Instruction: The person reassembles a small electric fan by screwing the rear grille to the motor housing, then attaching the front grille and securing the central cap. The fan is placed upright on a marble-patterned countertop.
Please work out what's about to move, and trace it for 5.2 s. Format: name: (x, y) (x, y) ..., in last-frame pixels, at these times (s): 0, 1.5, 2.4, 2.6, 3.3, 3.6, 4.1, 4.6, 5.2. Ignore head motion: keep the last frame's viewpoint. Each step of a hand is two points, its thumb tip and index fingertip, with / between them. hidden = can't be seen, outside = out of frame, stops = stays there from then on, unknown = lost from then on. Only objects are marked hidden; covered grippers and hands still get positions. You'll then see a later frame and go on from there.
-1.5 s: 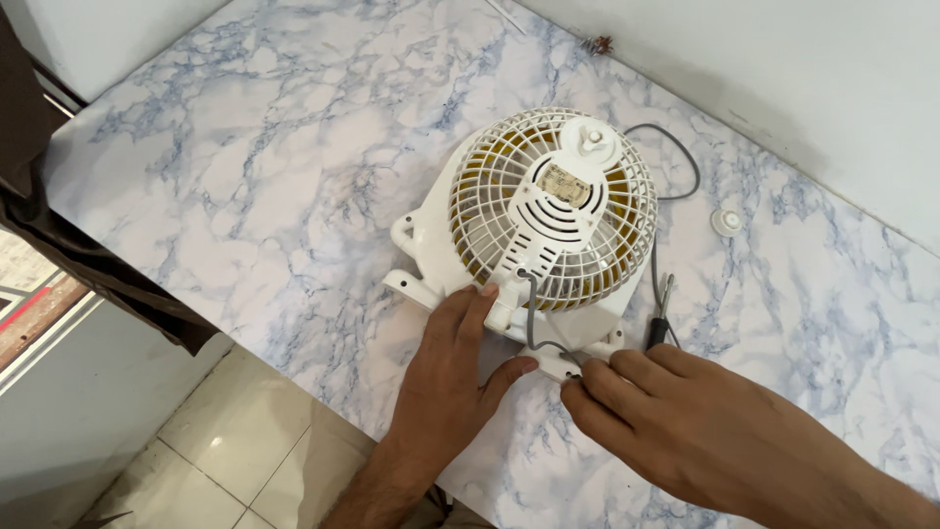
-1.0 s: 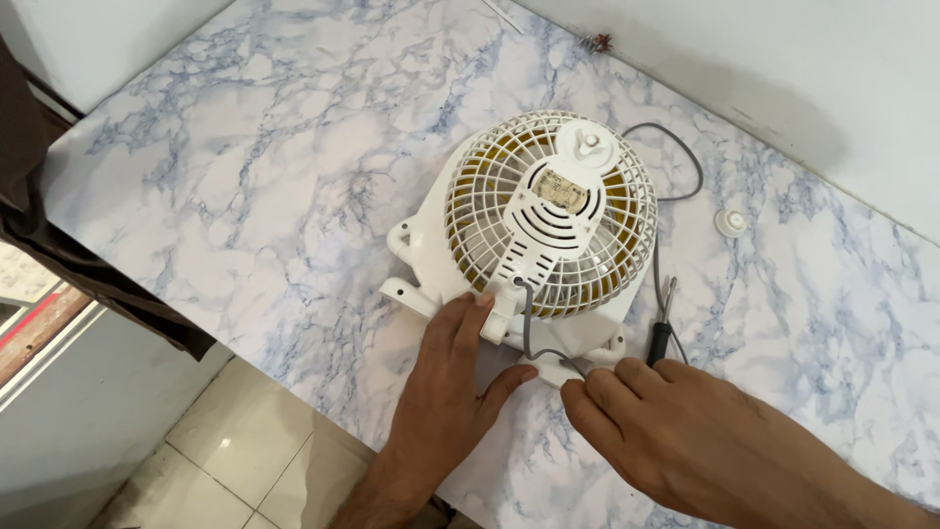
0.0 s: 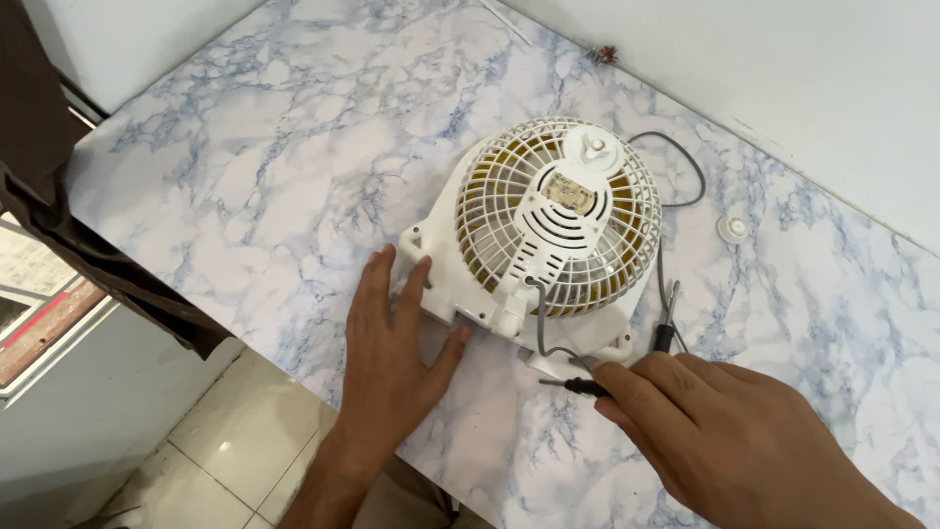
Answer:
short black screwdriver: (582, 386) (496, 348) hidden hidden hidden (478, 361) (465, 307) (467, 279) (453, 284)
left hand: (462, 331)/(421, 262) (472, 381)/(483, 350) (470, 383)/(482, 360) (471, 383)/(481, 360) (466, 385)/(482, 361) (468, 391)/(480, 352) (440, 331)/(441, 285) (442, 329)/(447, 289) (445, 329)/(445, 293)
right hand: (613, 425)/(613, 377) (564, 386)/(516, 345) (539, 420)/(498, 369) (541, 415)/(500, 369) (486, 402)/(506, 368) (489, 395)/(522, 372) (532, 347)/(487, 307) (503, 308)/(475, 284) (485, 319)/(454, 295)

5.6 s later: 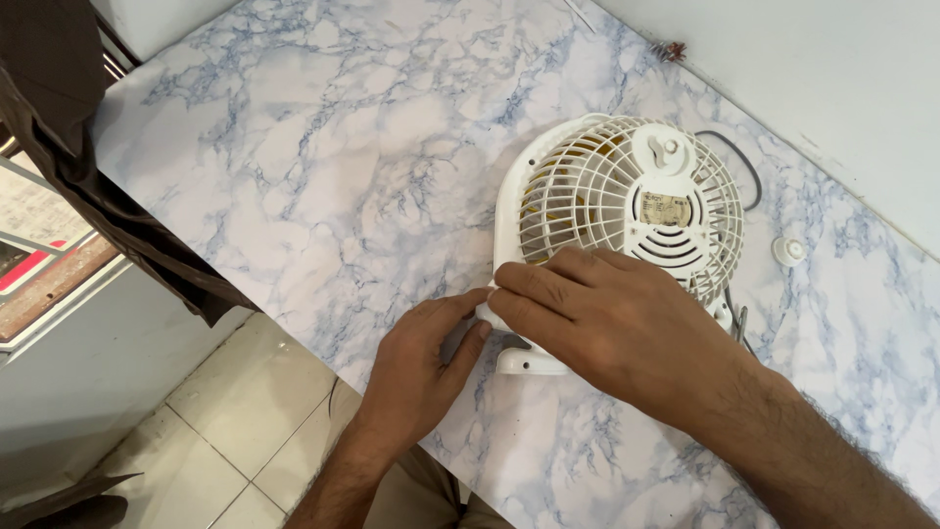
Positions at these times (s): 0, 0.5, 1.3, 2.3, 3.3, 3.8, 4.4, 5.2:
yellow and white electric fan: (615, 223) (613, 221) (612, 241) (611, 242) (607, 239) (595, 212) (571, 193) (623, 218)
short black screwdriver: hidden hidden (743, 266) (774, 283) (804, 314) stops
left hand: (486, 329)/(483, 293) (482, 331)/(488, 293) (493, 330)/(481, 287) (509, 296)/(474, 240) (517, 287)/(472, 222) (491, 298)/(415, 225) (490, 324)/(423, 267) (565, 357)/(512, 274)
right hand: (537, 329)/(499, 294) (539, 317)/(506, 286) (718, 271)/(749, 240) (753, 309)/(750, 300) (683, 340)/(709, 234) (728, 350)/(718, 214) (587, 342)/(686, 187) (636, 335)/(673, 197)

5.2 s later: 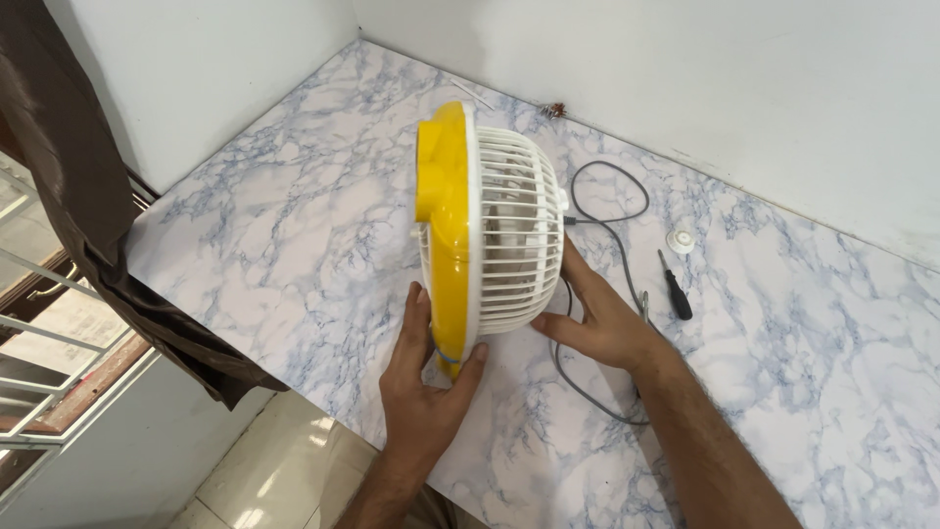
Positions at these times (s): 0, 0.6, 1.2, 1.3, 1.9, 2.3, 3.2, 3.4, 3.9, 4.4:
yellow and white electric fan: (485, 232) (497, 233) (493, 229) (490, 229) (494, 233) (484, 226) (449, 174) (437, 166) stops
long screwdriver with black handle and silver shaft: (645, 306) (645, 306) (645, 306) (645, 306) (645, 306) (645, 306) (547, 276) (615, 272) (558, 253) (558, 253)
left hand: (480, 351)/(421, 288) (443, 332)/(435, 291) (409, 294)/(422, 266) (403, 273)/(403, 242) (396, 170)/(403, 161) (390, 174)/(413, 168) (387, 231)/(339, 197) (389, 232)/(331, 199) (397, 255)/(365, 224) (436, 274)/(447, 259)
right hand: (533, 324)/(541, 216) (546, 323)/(582, 206) (465, 329)/(578, 200) (478, 322)/(578, 186) (526, 368)/(596, 295) (528, 345)/(597, 284) (526, 225)/(569, 141) (519, 216)/(557, 132) (548, 219)/(568, 159) (674, 247)/(660, 224)

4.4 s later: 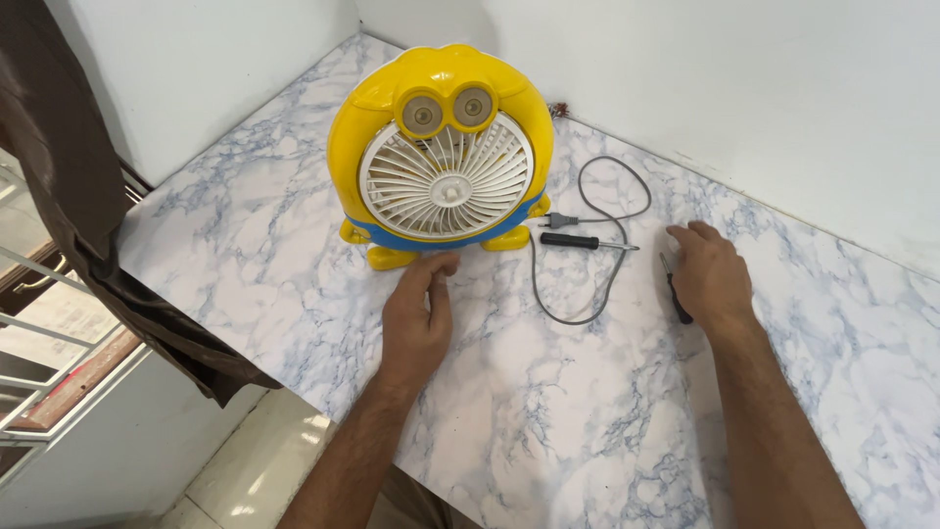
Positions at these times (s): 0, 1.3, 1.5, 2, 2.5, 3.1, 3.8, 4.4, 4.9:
round white fan cap: (674, 244) (439, 218) (434, 205) (421, 202) (437, 192) (451, 191) (455, 188) stops
left hand: (440, 273)/(452, 258) (402, 205)/(316, 152) (418, 185)/(328, 120) (421, 211)/(330, 163) (430, 227)/(345, 182) (436, 236)/(349, 187) stops
right hand: (685, 251)/(671, 227) (455, 235)/(464, 194) (450, 224)/(460, 182) (443, 222)/(450, 183) (459, 211)/(468, 173) (462, 212)/(467, 178) (443, 201)/(494, 218) (465, 215)/(473, 182) (442, 204)/(493, 214)

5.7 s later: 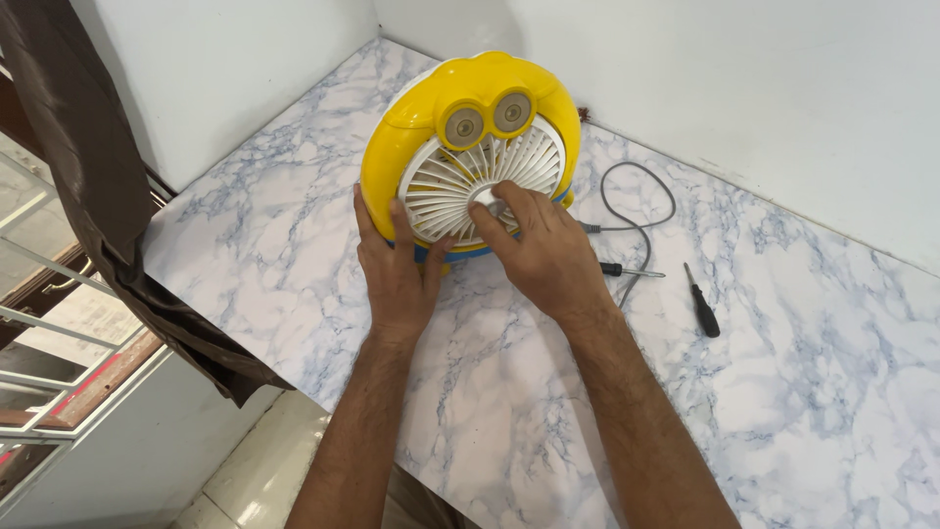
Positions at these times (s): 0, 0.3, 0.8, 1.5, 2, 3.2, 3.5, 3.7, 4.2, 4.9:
right hand: (497, 231)/(479, 204) (474, 214)/(504, 198) (483, 235)/(479, 204) (469, 221)/(506, 207) (489, 230)/(467, 202) (503, 226)/(483, 201) (472, 216)/(496, 196) (468, 209)/(499, 197) (508, 231)/(473, 203) (462, 222)/(495, 187)

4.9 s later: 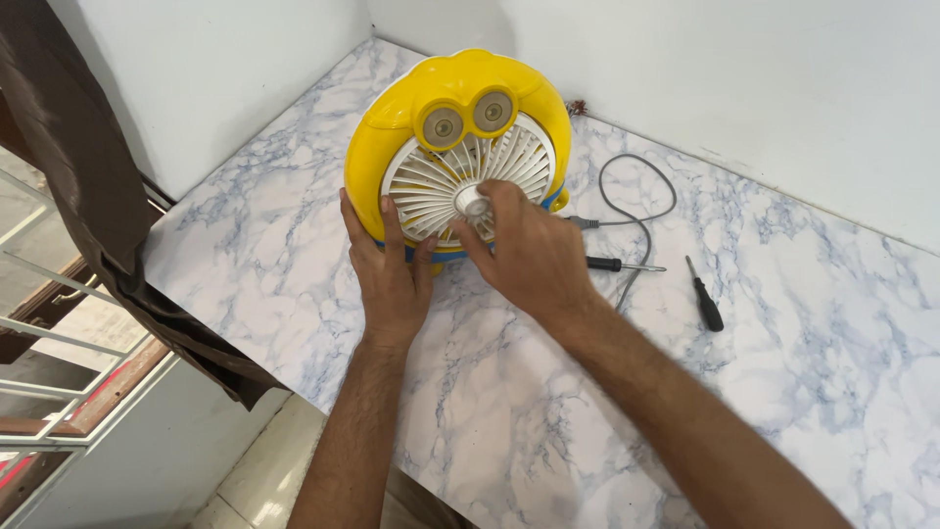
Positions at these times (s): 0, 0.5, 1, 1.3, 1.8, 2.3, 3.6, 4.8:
left hand: (431, 238)/(386, 197) (431, 241)/(386, 198) (428, 243)/(385, 199) (429, 243)/(386, 200) (428, 242)/(384, 199) (427, 242)/(385, 199) (427, 243)/(382, 201) (401, 248)/(367, 204)
right hand: (453, 223)/(485, 185) (470, 220)/(490, 212) (449, 236)/(487, 178) (497, 231)/(470, 202) (461, 213)/(489, 198) (474, 221)/(482, 201) (467, 226)/(482, 195) (478, 264)/(487, 220)

